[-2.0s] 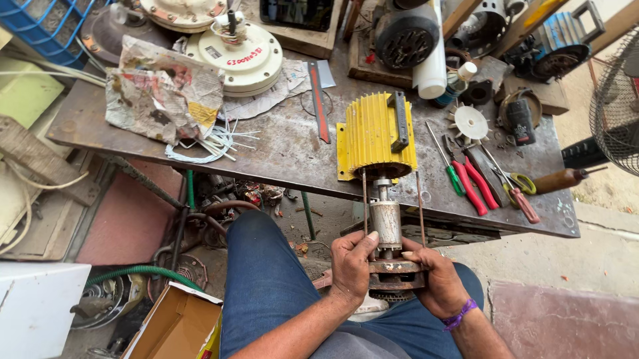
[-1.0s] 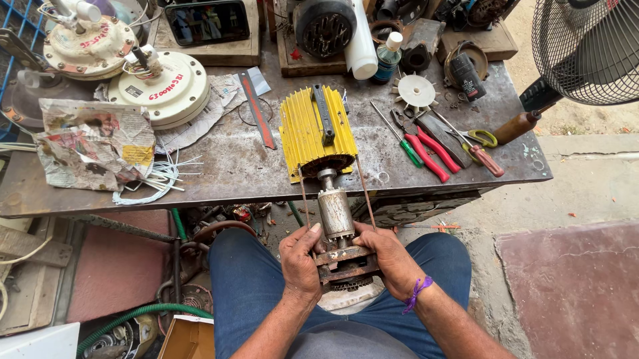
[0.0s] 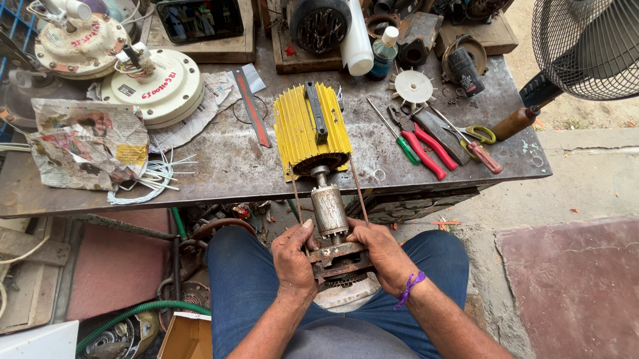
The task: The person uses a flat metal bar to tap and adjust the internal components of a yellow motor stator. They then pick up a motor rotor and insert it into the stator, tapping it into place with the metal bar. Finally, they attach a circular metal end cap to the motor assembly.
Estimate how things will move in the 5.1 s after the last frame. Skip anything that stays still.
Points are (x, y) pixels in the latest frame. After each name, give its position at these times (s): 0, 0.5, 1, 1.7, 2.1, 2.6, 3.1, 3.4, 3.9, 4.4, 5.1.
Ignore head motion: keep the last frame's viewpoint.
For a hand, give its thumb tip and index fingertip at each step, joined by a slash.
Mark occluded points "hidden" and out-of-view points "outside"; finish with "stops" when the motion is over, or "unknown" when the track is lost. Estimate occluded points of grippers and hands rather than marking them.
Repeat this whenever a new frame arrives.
yellow finned motor stator housing: (310, 128) (310, 128) (310, 128) (310, 128) (310, 128) (310, 128) (310, 128) (310, 128) (310, 128) (310, 128) (315, 140)
motor rotor with rusty end bracket and gear: (333, 232) (334, 223) (334, 229) (335, 231) (334, 231) (333, 216) (332, 200) (330, 196) (327, 191) stops
left hand: (305, 224)/(309, 248) (306, 214)/(308, 236) (307, 221)/(312, 244) (309, 225)/(316, 248) (307, 223)/(313, 246) (306, 205)/(310, 227) (305, 191)/(309, 213) (304, 185)/(306, 206) (298, 173)/(302, 194) (264, 164)/(296, 183) (323, 103)/(321, 86)
right hand: (351, 235)/(331, 226) (350, 224)/(330, 216) (352, 231)/(333, 218) (354, 237)/(340, 218) (354, 234)/(338, 217) (352, 217)/(333, 205) (350, 200)/(331, 194) (346, 192)/(334, 195) (345, 179)/(340, 177) (356, 167)/(358, 175) (304, 218)/(351, 170)

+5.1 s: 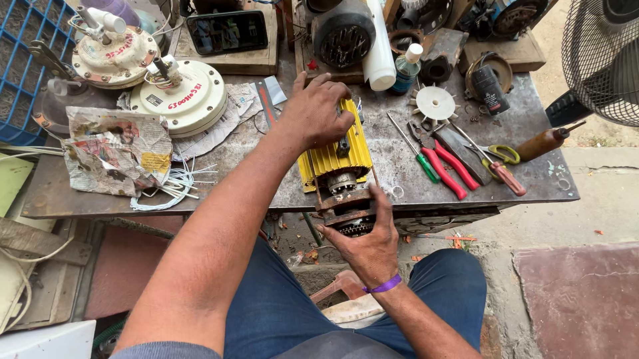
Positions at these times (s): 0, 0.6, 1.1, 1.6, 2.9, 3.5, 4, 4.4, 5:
yellow finned motor stator housing: (334, 148) (335, 139) (335, 137) (337, 142) (334, 141) (342, 155) (339, 165) (339, 160) (339, 166)
motor rotor with rusty end bracket and gear: (346, 203) (348, 198) (351, 196) (350, 196) (354, 193) (377, 186) (375, 188) (373, 182) (372, 177)
left hand: (346, 112)/(343, 94) (345, 92)/(345, 86) (337, 82)/(331, 89) (348, 90)/(340, 95) (329, 90)/(325, 101) (366, 115)/(350, 114) (371, 127)/(360, 128) (368, 116)/(357, 121) (369, 118)/(355, 128)
right hand: (320, 231)/(371, 185) (328, 226)/(372, 176) (331, 226)/(371, 180) (320, 220)/(365, 174) (327, 215)/(371, 170) (363, 215)/(394, 162) (361, 209)/(390, 163) (358, 202)/(385, 159) (345, 203)/(387, 144)

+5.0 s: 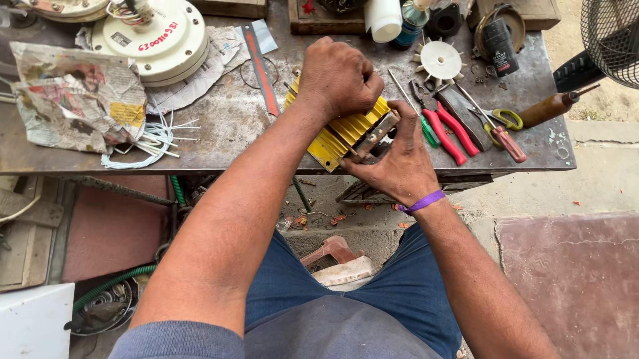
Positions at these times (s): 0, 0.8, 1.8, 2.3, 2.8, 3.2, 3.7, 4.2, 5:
yellow finned motor stator housing: (337, 128) (339, 126) (352, 103) (360, 109) (372, 106) (352, 104) (345, 102) (343, 105) (338, 102)
motor rotor with rusty end bracket and gear: (374, 140) (384, 143) (372, 141) (385, 146) (385, 148) (378, 141) (385, 121) (388, 123) (390, 120)
flat metal bar: (463, 118) (463, 118) (463, 118) (463, 118) (463, 118) (463, 118) (458, 105) (488, 103) (474, 96)
left hand: (372, 73)/(356, 85) (368, 75)/(355, 88) (364, 62)/(346, 71) (370, 68)/(344, 78) (360, 149)/(379, 64) (355, 134)/(353, 65) (363, 118)/(356, 76) (371, 121)/(361, 79) (371, 130)/(362, 84)
right hand: (344, 168)/(392, 102) (359, 180)/(416, 113) (380, 190)/(418, 150) (364, 193)/(411, 139) (363, 178)/(408, 132) (412, 167)/(434, 122) (455, 117)/(467, 116) (488, 111)/(484, 94) (493, 93)/(515, 90)

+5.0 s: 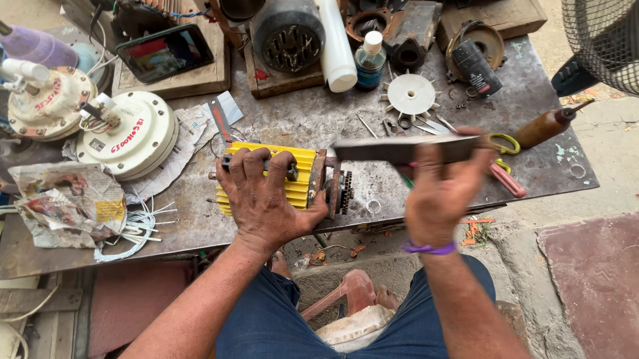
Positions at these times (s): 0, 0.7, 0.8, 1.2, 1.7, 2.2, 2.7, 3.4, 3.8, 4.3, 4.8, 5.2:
flat metal bar: (409, 151) (428, 157) (432, 156) (407, 154) (410, 150) (386, 164) (470, 135) (484, 109) (478, 111) (377, 151) (458, 146) (466, 165)
left hand: (315, 196)/(288, 159) (315, 196)/(287, 164) (316, 197)/(288, 163) (319, 196)/(289, 163) (318, 197)/(289, 164) (319, 197)/(290, 166) (320, 195)/(290, 164) (317, 199)/(287, 166) (317, 199)/(288, 164) (315, 200)/(286, 163) (314, 199)/(285, 166) (309, 184)/(278, 159)
right hand: (427, 146)/(456, 135) (457, 147)/(487, 137) (462, 151)/(494, 141) (430, 145)/(457, 138) (438, 144)/(468, 139) (401, 159)/(429, 153) (461, 143)/(495, 128) (437, 126)/(461, 118) (409, 143)/(442, 126) (392, 150)/(412, 131) (420, 152)/(438, 134) (450, 166)/(478, 150)

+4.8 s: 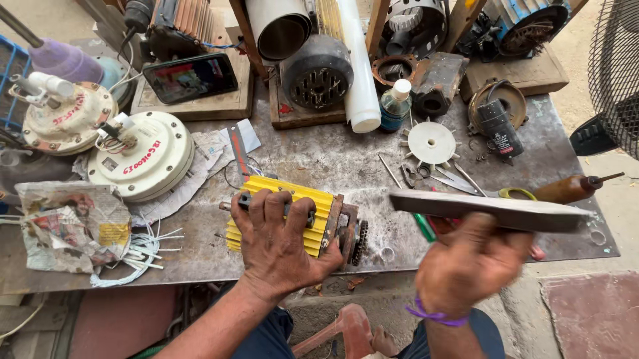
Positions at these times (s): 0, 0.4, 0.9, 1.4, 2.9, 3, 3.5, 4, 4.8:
yellow finned motor stator housing: (281, 218) (286, 224) (295, 209) (302, 207) (307, 223) (311, 210) (286, 189) (292, 239) (284, 239)
motor rotor with rusty end bracket and gear: (346, 235) (347, 235) (354, 187) (344, 166) (348, 193) (355, 202) (343, 204) (358, 254) (354, 250)
flat metal bar: (489, 211) (493, 229) (420, 274) (447, 211) (450, 247) (453, 257) (468, 283) (530, 242) (515, 222)
left hand: (331, 241)/(307, 207) (329, 227)/(298, 198) (326, 143)/(288, 159) (304, 127)/(264, 149) (309, 161)/(287, 173) (316, 169)/(294, 184) (312, 187)/(287, 208) (335, 297)/(303, 302) (310, 293)/(299, 295)
right hand: (449, 211)/(467, 194) (477, 228)/(506, 214) (428, 274)/(433, 260) (469, 212)/(478, 210) (450, 241)/(452, 235) (453, 251)/(454, 246) (468, 278)/(469, 270) (524, 242)/(530, 231) (456, 231)/(455, 232)

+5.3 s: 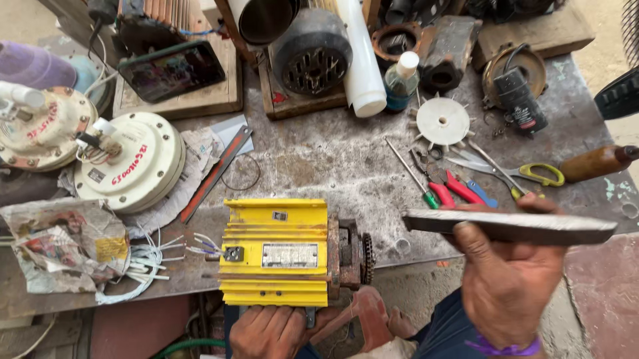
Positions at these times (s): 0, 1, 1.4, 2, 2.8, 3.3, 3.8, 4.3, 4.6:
yellow finned motor stator housing: (275, 253) (274, 260) (262, 268) (262, 240) (269, 211) (268, 211) (263, 212) (259, 225) (265, 257)
motor rotor with rusty end bracket and gear: (349, 255) (351, 262) (340, 268) (336, 241) (342, 213) (339, 209) (331, 213) (332, 224) (338, 248)
flat metal bar: (509, 226) (506, 184) (500, 181) (471, 202) (497, 252) (413, 232) (444, 239) (462, 228) (496, 191)
left hand: (314, 306)/(295, 313) (320, 307)/(296, 300) (321, 310)/(296, 300) (321, 305)/(289, 293) (294, 231)/(287, 261) (291, 220)/(282, 256) (284, 217)/(274, 253) (295, 259)/(282, 290) (304, 301)/(299, 303)
right hand: (478, 227)/(518, 205) (527, 198)/(526, 184) (516, 193)/(510, 185) (465, 203)/(469, 190) (479, 254)/(482, 247) (445, 238)/(464, 226) (421, 237)/(422, 229) (461, 225)/(466, 216) (466, 192)/(477, 185)

